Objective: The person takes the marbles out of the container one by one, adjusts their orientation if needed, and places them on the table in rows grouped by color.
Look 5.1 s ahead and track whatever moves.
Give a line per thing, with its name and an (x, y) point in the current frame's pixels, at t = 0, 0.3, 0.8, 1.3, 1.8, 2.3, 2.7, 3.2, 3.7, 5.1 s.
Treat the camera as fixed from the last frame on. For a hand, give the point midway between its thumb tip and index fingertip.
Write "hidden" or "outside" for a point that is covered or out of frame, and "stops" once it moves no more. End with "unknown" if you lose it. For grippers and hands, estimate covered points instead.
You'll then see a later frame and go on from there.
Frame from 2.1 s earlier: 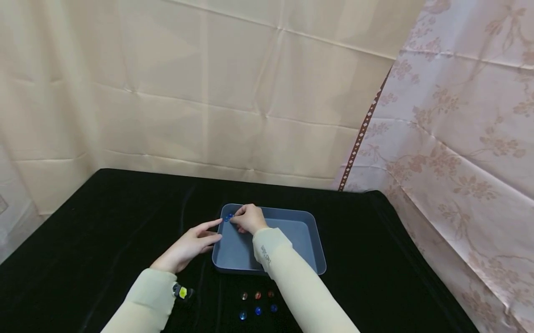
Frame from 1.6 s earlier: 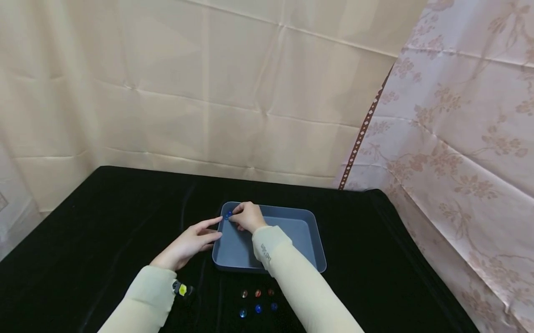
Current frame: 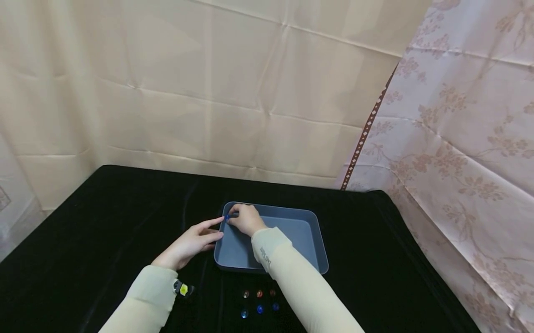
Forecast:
blue glass marble: (229, 217) (229, 217) (230, 217) (230, 217) (231, 217) (230, 216) (232, 216) (234, 217) (239, 231) (275, 269)
right hand: (229, 217) (229, 218) (231, 219) (232, 220) (233, 219) (233, 219) (232, 216) (235, 220) (238, 233) (274, 271)

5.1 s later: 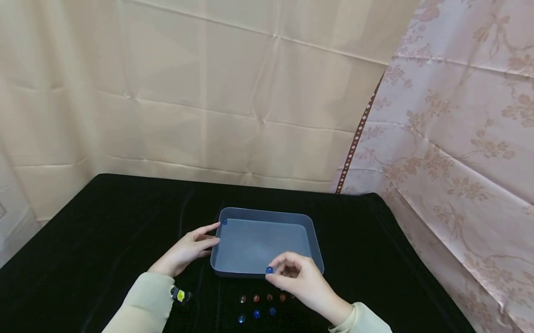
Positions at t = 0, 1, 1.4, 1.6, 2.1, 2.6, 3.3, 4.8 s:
blue glass marble: (270, 270) (289, 300) (287, 308) stops
right hand: (269, 272) (290, 302) (287, 310) (286, 311) (283, 314) (283, 314) (281, 297) (256, 238)

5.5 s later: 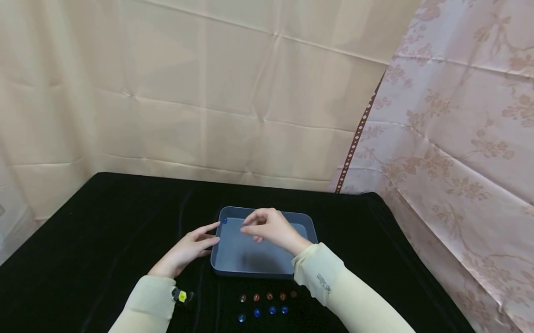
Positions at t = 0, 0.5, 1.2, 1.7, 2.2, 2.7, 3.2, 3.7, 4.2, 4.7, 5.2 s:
blue glass marble: (224, 220) (224, 220) (224, 220) (224, 220) (223, 221) (223, 222) (223, 221) (228, 217) (240, 214) (248, 218) (259, 229)
right hand: (243, 228) (234, 223) (228, 220) (226, 220) (224, 222) (225, 223) (225, 223) (230, 218) (240, 215) (249, 219) (259, 231)

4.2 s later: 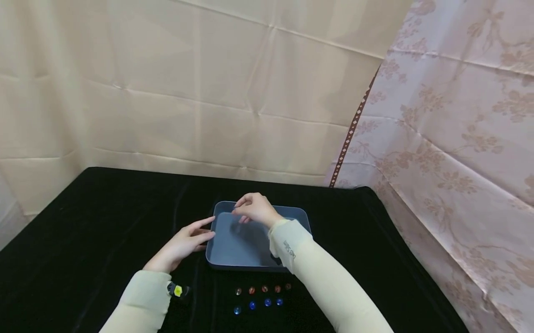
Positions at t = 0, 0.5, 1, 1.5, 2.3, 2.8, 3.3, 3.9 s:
blue glass marble: (234, 209) (243, 213) (254, 224) (265, 246) (283, 272) (294, 291) (293, 303) hidden
right hand: (235, 210) (244, 214) (254, 226) (264, 248) (282, 275) (293, 293) (292, 305) unknown

